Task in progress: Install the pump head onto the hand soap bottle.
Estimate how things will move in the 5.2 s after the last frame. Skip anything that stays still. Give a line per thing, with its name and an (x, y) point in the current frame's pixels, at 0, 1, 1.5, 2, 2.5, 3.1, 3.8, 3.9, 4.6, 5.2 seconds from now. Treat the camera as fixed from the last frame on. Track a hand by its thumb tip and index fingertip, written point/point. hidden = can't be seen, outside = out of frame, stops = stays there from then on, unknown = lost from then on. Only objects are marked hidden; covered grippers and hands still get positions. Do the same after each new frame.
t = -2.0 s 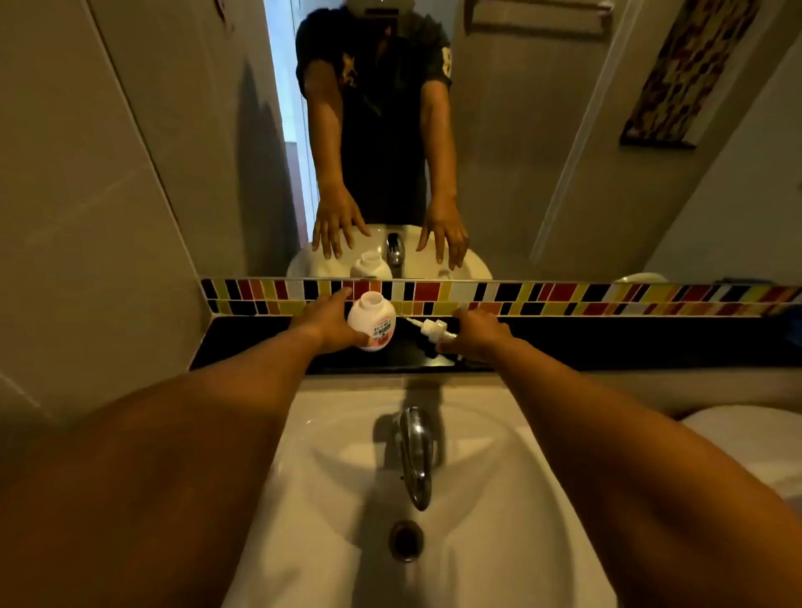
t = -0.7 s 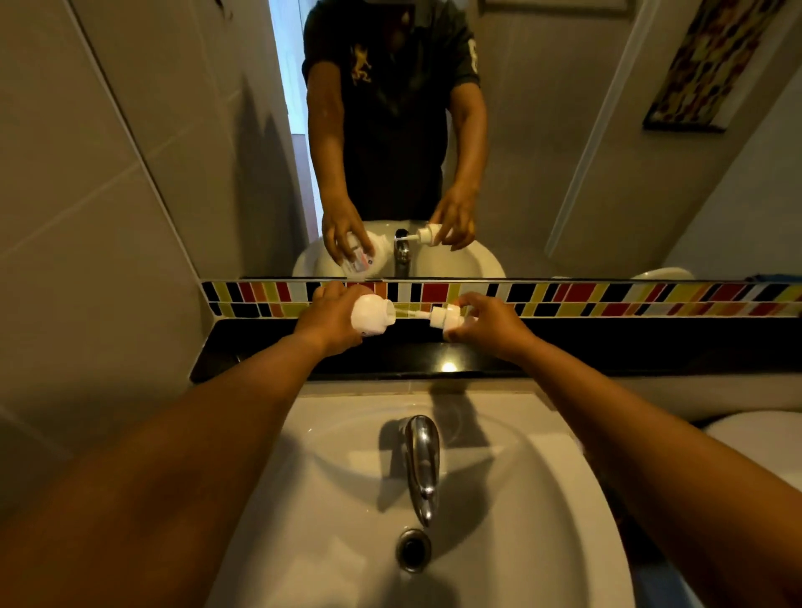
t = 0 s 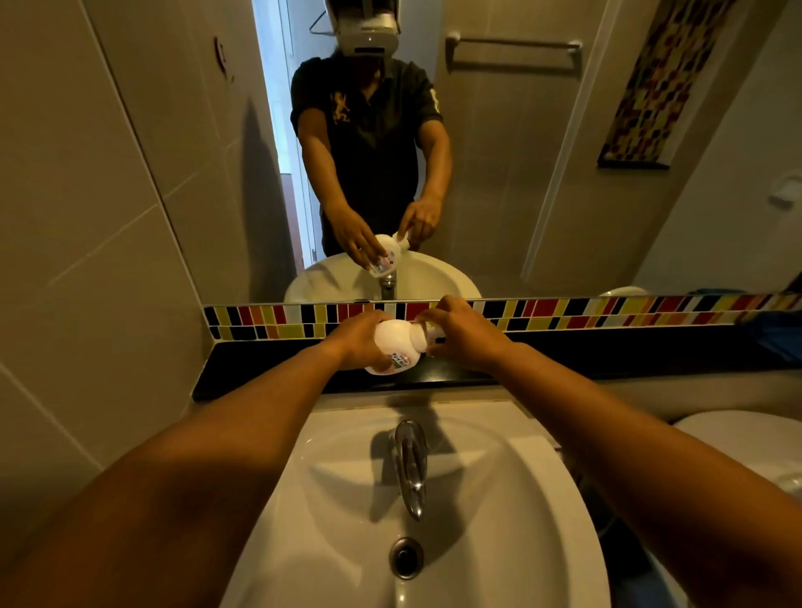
white pump head: (429, 335) (422, 307) (429, 297) (429, 302) (437, 293) (438, 290) (438, 300) stops
left hand: (392, 367)/(392, 325) (385, 354)/(383, 321) (395, 346)/(393, 318) (388, 349)/(392, 332) (399, 342)/(401, 327) (402, 339)/(402, 326) (398, 346)/(397, 332) stops
right hand: (427, 355)/(418, 319) (419, 332)/(413, 316) (410, 316)/(414, 303) (420, 325)/(412, 310) (416, 298)/(430, 315) (417, 290)/(423, 314) (418, 308)/(414, 322) (419, 310)/(413, 319) (418, 316)/(412, 310) (411, 305)/(407, 316)

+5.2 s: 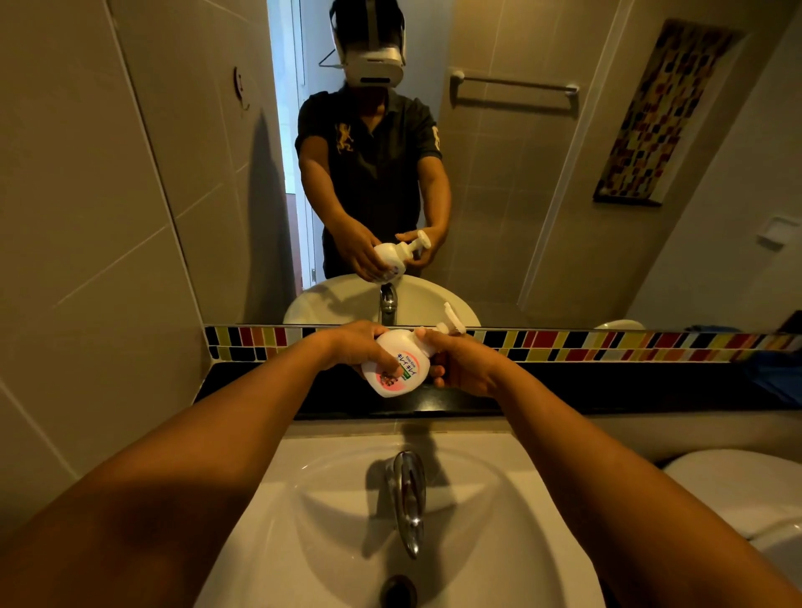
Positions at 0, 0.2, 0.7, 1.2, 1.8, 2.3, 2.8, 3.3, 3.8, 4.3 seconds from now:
white hand soap bottle: (397, 362) (396, 359) (399, 364) (397, 366) (409, 368) (417, 368) (422, 371) (403, 369) (405, 377) (405, 376)
white pump head: (442, 327) (439, 323) (440, 326) (439, 329) (445, 315) (451, 318) (456, 324) (418, 320) (418, 331) (415, 332)
left hand: (399, 370)/(399, 351) (399, 365)/(400, 346) (402, 371)/(402, 352) (401, 374)/(400, 354) (402, 365)/(412, 360) (420, 373)/(418, 358) (430, 381)/(422, 359) (403, 381)/(399, 357) (403, 391)/(401, 364) (407, 393)/(398, 365)
right hand: (415, 334)/(410, 344) (418, 337)/(412, 339) (413, 331)/(412, 347) (416, 342)/(414, 349) (417, 324)/(418, 329) (421, 326)/(427, 322) (424, 333)/(434, 324) (438, 306)/(419, 325) (423, 318)/(417, 330) (419, 320)/(411, 330)

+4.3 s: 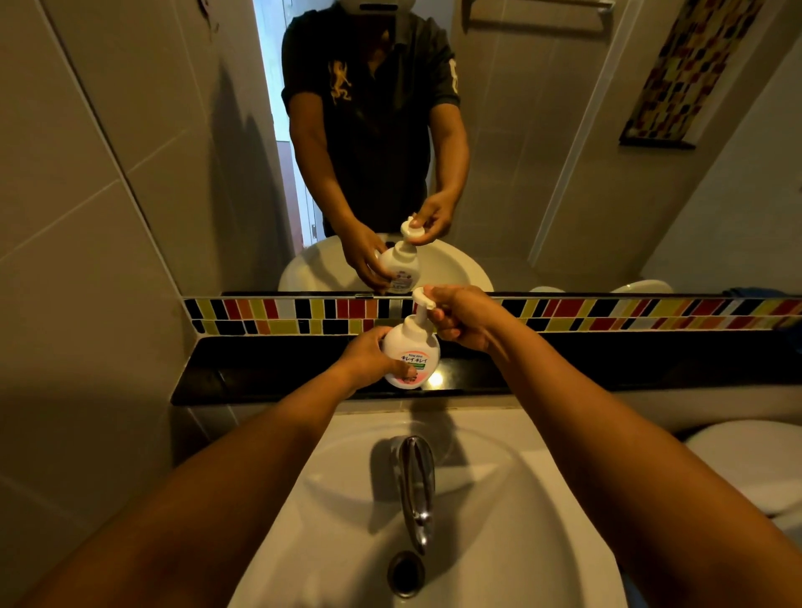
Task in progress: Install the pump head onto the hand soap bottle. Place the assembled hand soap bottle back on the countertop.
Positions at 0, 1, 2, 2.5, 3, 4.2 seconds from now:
white hand soap bottle: (411, 355) (405, 343) stops
white pump head: (422, 307) (412, 300) stops
left hand: (414, 375)/(403, 342) (406, 359)/(398, 328) (397, 362)/(392, 328) (398, 359)/(393, 328) (400, 361)/(394, 328) (385, 354)/(365, 320)
right hand: (428, 293)/(418, 303) (417, 362)/(414, 328) (432, 279)/(421, 291) (408, 288)/(400, 290) (411, 284)/(402, 294) (432, 363)/(446, 332)

